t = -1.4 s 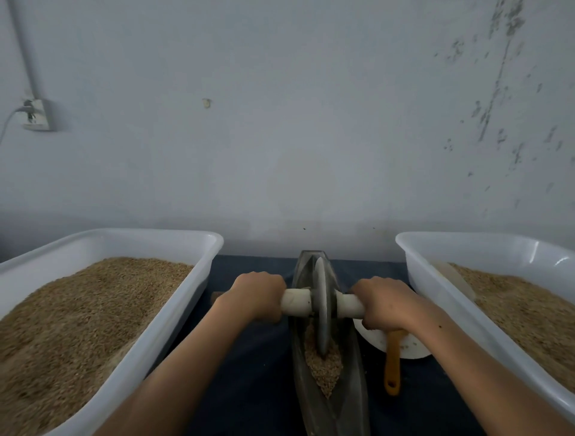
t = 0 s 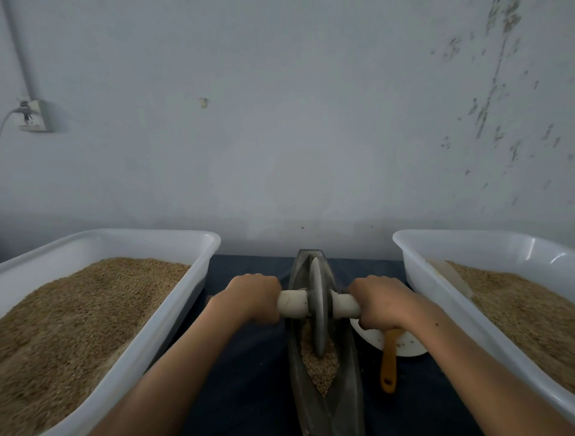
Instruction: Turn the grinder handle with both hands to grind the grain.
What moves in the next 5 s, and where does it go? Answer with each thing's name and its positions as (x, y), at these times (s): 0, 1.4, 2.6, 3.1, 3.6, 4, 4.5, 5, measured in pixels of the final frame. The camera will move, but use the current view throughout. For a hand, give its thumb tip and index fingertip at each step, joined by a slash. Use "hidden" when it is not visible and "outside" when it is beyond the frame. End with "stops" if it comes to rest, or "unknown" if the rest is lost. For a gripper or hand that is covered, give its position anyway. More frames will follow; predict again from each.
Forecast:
metal grinding wheel with white-wrapped handle: (318, 305) (319, 292) (318, 299) (317, 295) (317, 290) (317, 298) (319, 291) (321, 304)
left hand: (275, 317)/(274, 297) (280, 289)/(280, 275) (274, 308)/(273, 290) (277, 299)/(276, 283) (279, 289)/(279, 275) (277, 304)/(276, 287) (282, 290)/(281, 275) (275, 316)/(274, 295)
right hand: (361, 315)/(351, 303) (353, 293)/(346, 286) (359, 305)/(348, 298) (355, 297)/(346, 291) (353, 292)/(343, 285) (356, 303)/(345, 293) (351, 292)/(343, 287) (360, 318)/(348, 303)

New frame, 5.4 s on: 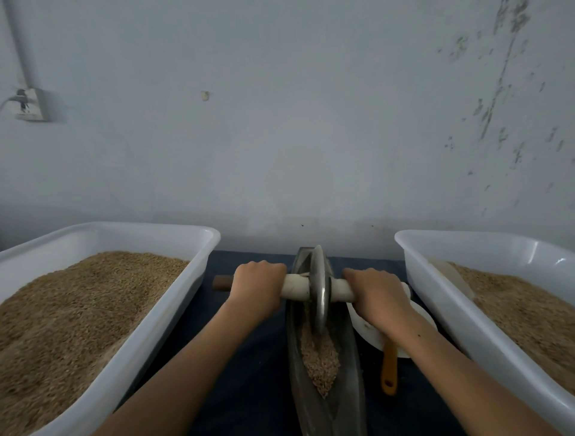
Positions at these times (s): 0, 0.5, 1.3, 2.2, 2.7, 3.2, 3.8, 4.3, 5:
metal grinding wheel with white-wrapped handle: (319, 289) (322, 305) (318, 302) (318, 304) (319, 287) (319, 299) (319, 301) (320, 288) (318, 290)
left hand: (280, 284)/(279, 271) (274, 317)/(273, 296) (274, 313)/(274, 293) (272, 323)/(273, 302) (284, 280)/(281, 269) (274, 309)/(273, 291) (273, 311)/(273, 292) (281, 284)/(280, 271) (279, 289)/(279, 274)
right hand: (352, 291)/(345, 285) (362, 321)/(349, 306) (360, 310)/(349, 299) (361, 314)/(352, 303) (351, 289)/(349, 285) (360, 310)/(350, 299) (361, 310)/(349, 299) (352, 290)/(348, 286) (355, 292)/(346, 287)

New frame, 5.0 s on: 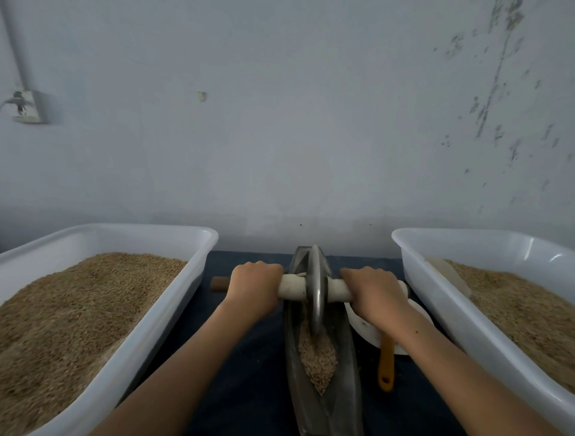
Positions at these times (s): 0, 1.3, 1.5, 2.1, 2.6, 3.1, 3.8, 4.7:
metal grinding wheel with white-wrapped handle: (315, 289) (316, 304) (317, 297) (315, 302) (314, 287) (316, 295) stops
left hand: (277, 288)/(276, 273) (271, 317)/(271, 298) (275, 303)/(273, 286) (271, 317)/(271, 295) (278, 284)/(277, 271) (274, 301)/(272, 283) (272, 309)/(271, 291) (274, 300)/(273, 286)
right hand: (352, 290)/(343, 285) (359, 317)/(348, 304) (356, 307)/(346, 296) (356, 310)/(346, 298) (350, 290)/(344, 283) (355, 302)/(343, 291) (359, 313)/(347, 300) (355, 306)/(344, 296)

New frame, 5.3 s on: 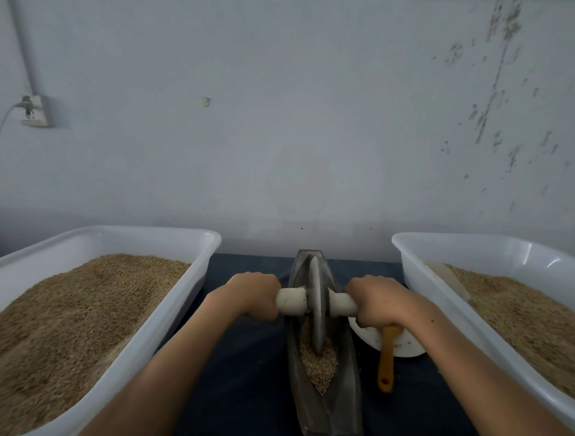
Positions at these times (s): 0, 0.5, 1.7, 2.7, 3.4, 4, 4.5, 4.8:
metal grinding wheel with white-wrapped handle: (317, 303) (320, 290) (317, 304) (316, 290) (318, 299) (316, 304) (317, 292) (317, 303)
left hand: (274, 316)/(275, 299) (280, 285)/(280, 273) (273, 318)/(275, 300) (279, 288)/(279, 275) (276, 305)/(275, 290) (272, 321)/(272, 306) (278, 292)/(278, 278) (273, 316)/(273, 301)
right hand: (359, 314)/(350, 304) (351, 292)/(347, 288) (358, 323)/(348, 307) (348, 292)/(340, 284) (354, 308)/(344, 298) (358, 318)/(349, 305) (352, 295)/(343, 288) (357, 318)/(346, 302)

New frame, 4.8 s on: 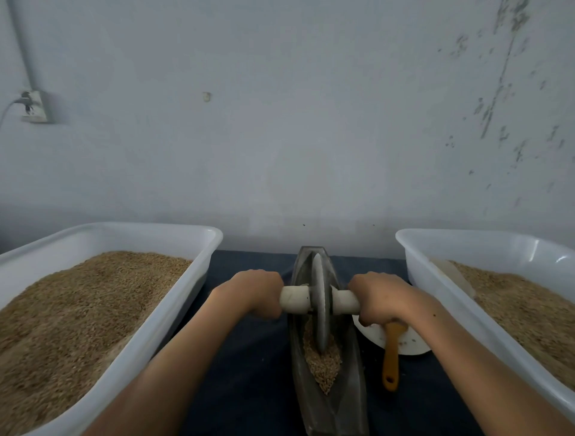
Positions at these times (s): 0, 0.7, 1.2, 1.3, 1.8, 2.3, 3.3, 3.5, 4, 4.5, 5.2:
metal grinding wheel with white-wrapped handle: (320, 300) (321, 300) (320, 285) (320, 289) (320, 288) (322, 301) (321, 290) (319, 287) (318, 293) (321, 301) (320, 299)
left hand: (275, 313)/(276, 298) (278, 314)/(276, 294) (284, 279)/(282, 268) (281, 287)/(281, 273) (282, 283)/(282, 272) (276, 311)/(275, 294) (280, 287)/(280, 273) (281, 279)/(281, 268) (280, 296)/(279, 281) (277, 309)/(278, 289) (278, 308)/(280, 290)
right hand: (361, 316)/(350, 299) (363, 311)/(352, 300) (354, 288)/(348, 282) (357, 295)/(347, 287) (354, 294)/(344, 285) (363, 316)/(353, 302) (357, 296)/(345, 287) (353, 292)/(344, 283) (356, 299)/(348, 289) (362, 314)/(351, 301) (361, 315)/(352, 299)

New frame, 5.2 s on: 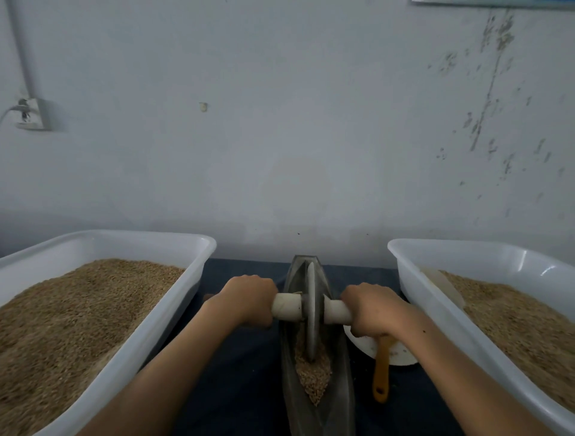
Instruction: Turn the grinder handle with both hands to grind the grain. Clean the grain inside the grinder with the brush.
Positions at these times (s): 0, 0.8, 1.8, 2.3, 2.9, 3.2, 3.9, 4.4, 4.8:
metal grinding wheel with white-wrapped handle: (312, 308) (312, 311) (310, 299) (312, 312) (312, 300) (309, 304) (309, 303) (299, 294) (294, 280)
small brush with orange handle: (383, 353) (383, 353) (383, 353) (383, 353) (383, 353) (383, 353) (383, 353) (381, 355) (370, 323)
left hand: (270, 318)/(272, 300) (267, 325)/(268, 305) (273, 300)/(272, 286) (268, 325)/(269, 306) (272, 301)/(272, 288) (271, 312)/(271, 300) (279, 306)/(269, 291) (276, 309)/(264, 307) (276, 301)/(265, 294)
right hand: (352, 325)/(344, 309) (352, 325)/(342, 309) (348, 302)/(338, 294) (353, 332)/(343, 313) (351, 309)/(339, 297) (344, 313)/(337, 297) (358, 337)/(358, 339) (387, 362)/(362, 335) (376, 327)/(363, 309)

